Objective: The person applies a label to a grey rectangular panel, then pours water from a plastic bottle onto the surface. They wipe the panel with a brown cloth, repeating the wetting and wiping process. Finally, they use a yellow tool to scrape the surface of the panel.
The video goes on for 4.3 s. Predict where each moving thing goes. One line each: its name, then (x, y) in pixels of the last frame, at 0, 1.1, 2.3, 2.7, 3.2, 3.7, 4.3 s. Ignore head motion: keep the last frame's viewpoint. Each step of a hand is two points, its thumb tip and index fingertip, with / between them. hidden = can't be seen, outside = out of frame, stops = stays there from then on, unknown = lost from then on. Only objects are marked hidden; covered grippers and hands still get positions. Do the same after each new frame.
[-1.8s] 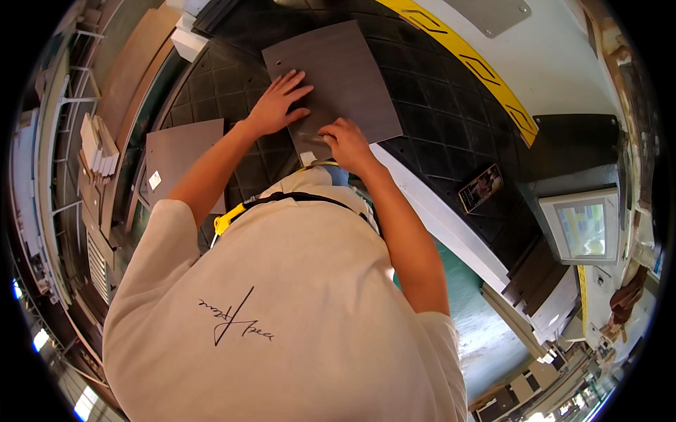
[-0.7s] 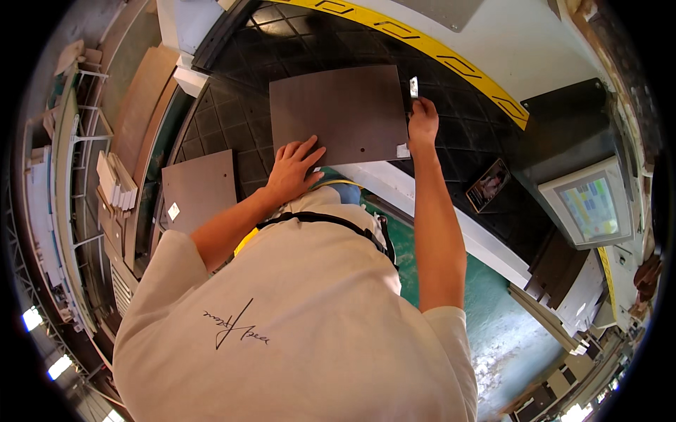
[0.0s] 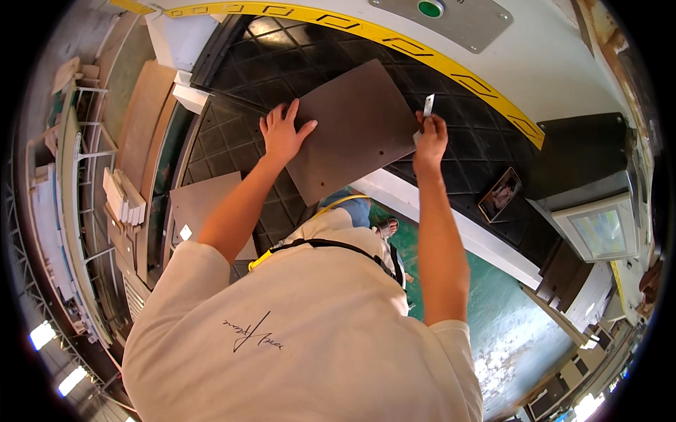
grey rectangular panel: (351, 129) (322, 138) stops
thin metal scraper blade: (428, 108) (400, 109) (392, 118) (388, 127) (399, 104) (410, 108) (406, 111)
left hand: (315, 124)/(298, 100) (391, 111)/(388, 107) (385, 123)/(382, 120) (381, 133)/(380, 131) (386, 105)/(384, 104) (398, 109)/(395, 109) (397, 111)/(392, 113)
right hand: (428, 117)/(424, 113) (408, 104)/(406, 103) (406, 114)/(399, 110) (404, 124)/(395, 118) (413, 102)/(411, 98) (421, 104)/(421, 103) (415, 103)/(415, 101)

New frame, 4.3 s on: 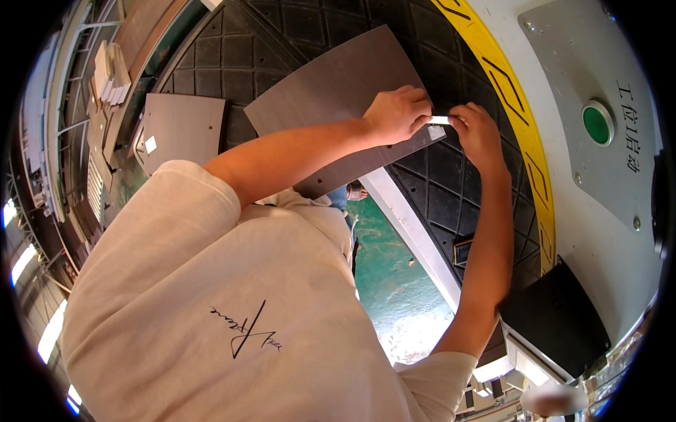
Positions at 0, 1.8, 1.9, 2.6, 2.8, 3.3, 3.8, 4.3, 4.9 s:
thin metal scraper blade: (439, 120) (425, 124) (425, 124) (442, 126) (440, 127) (432, 126) stops
left hand: (430, 117)/(424, 115) (413, 121)/(410, 120) (413, 122)/(410, 120) (431, 121)/(427, 119) (430, 122)/(425, 119) (422, 122)/(417, 120) stops
right hand: (454, 117)/(455, 115) (443, 127)/(444, 129) (443, 127)/(444, 129) (454, 124)/(457, 126) (452, 126)/(456, 128) (447, 128)/(449, 131) stops

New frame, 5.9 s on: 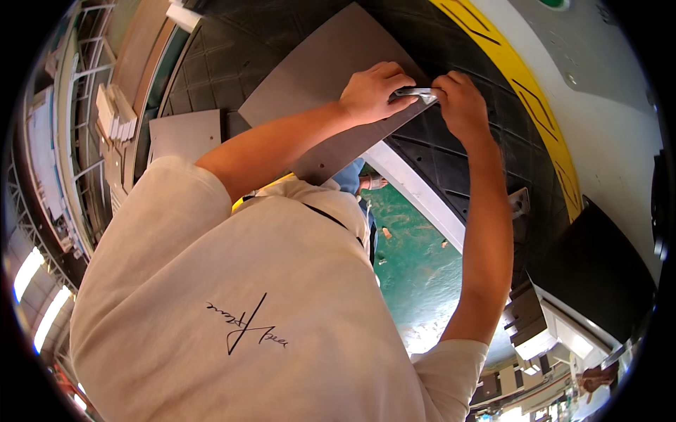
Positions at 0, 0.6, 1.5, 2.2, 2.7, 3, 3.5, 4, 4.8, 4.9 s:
thin metal scraper blade: (416, 92) (429, 85) (434, 87) (437, 90) (435, 89) (431, 89) (428, 88) (426, 87) (437, 93) (436, 94)
left hand: (413, 98)/(412, 85) (422, 98)/(426, 76) (422, 84)/(424, 81) (421, 84)/(424, 81) (421, 85)/(424, 81) (419, 84)/(423, 82) (417, 83)/(421, 79) (415, 80)/(420, 77) (427, 89)/(432, 84) (428, 89)/(432, 85)
right hand: (438, 88)/(438, 89) (444, 82)/(445, 80) (447, 88)/(450, 89) (449, 85)/(454, 86) (446, 89)/(452, 92) (445, 90)/(450, 94) (443, 93)/(447, 97) (443, 93)/(448, 98) (449, 95)/(456, 99) (449, 97)/(458, 101)

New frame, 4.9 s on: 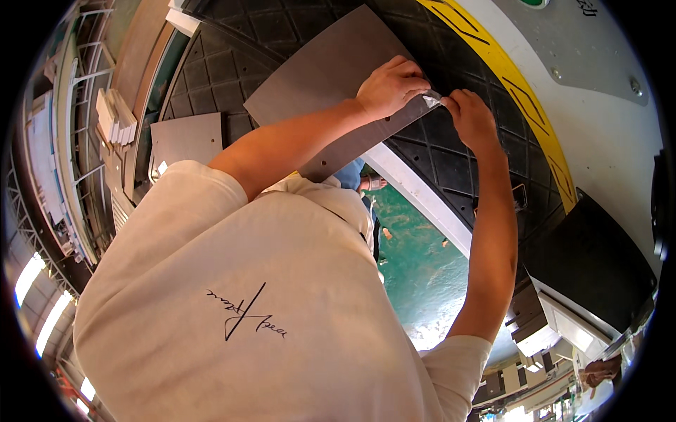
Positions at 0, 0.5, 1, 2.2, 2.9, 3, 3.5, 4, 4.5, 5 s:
thin metal scraper blade: (433, 95) (433, 95) (430, 93) (429, 95) (434, 98) (434, 98) (425, 95) (463, 105) (424, 127) (442, 110)
small white label: (430, 101) (430, 101) (430, 101) (430, 101) (430, 101) (430, 101) (426, 104) (456, 116) hidden hidden
left hand: (424, 90)/(429, 87) (425, 89)/(429, 87) (419, 84)/(423, 83) (421, 86)/(423, 84) (422, 87)/(425, 86) (423, 88)/(425, 86) (415, 83)/(416, 82) (416, 70)/(417, 66) (415, 134)/(410, 135) (411, 86)/(424, 85)
right hand: (446, 97)/(454, 101) (446, 100)/(453, 105) (440, 99)/(446, 104) (441, 103)/(443, 104) (447, 103)/(452, 108) (446, 104)/(451, 110) (431, 105)/(436, 110) (462, 125)/(461, 129) (428, 144)/(428, 145) (451, 118)/(453, 120)

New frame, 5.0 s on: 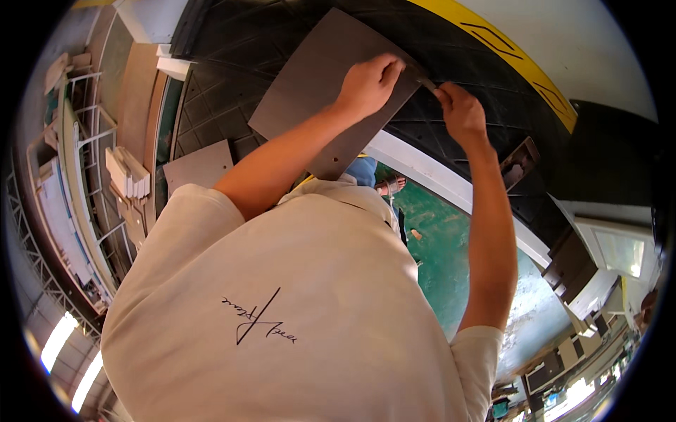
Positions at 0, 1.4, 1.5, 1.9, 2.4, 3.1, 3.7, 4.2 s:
thin metal scraper blade: (429, 85) (414, 80) (418, 91) (412, 164) (450, 197) (444, 177) hidden hidden
left hand: (393, 70)/(404, 66) (396, 55)/(393, 51) (402, 78)/(394, 82) (404, 165)/(387, 174) (414, 189)/(389, 184) (407, 189)/(400, 191) (439, 241)/(438, 235) (431, 230)/(433, 224)
right hand: (439, 90)/(442, 91) (418, 93)/(420, 100) (413, 109)/(410, 118) (415, 181)/(407, 192) (449, 226)/(448, 223) (453, 223)/(454, 213) unknown

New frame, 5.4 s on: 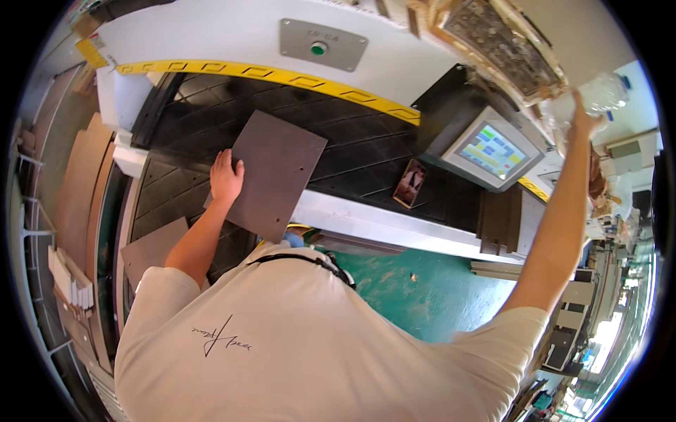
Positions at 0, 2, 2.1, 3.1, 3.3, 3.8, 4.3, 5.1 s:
grey rectangular panel: (268, 174) (269, 190) (270, 193) (268, 232) stops
clear plastic bottle with blue cap: (594, 98) (379, 267) (377, 265) (327, 161) (328, 163) (320, 168) (321, 177) (335, 183)
left hand: (234, 161)/(222, 149) (272, 149)/(262, 127) (272, 152)/(263, 130) (260, 181)/(253, 165) stops
right hand: (567, 81)/(595, 107) (399, 280)/(380, 258) (395, 275)/(378, 253) (299, 187)/(317, 165) (300, 188)/(318, 169) (292, 189)/(310, 170) (295, 200)/(314, 179) (309, 203)/(323, 185)

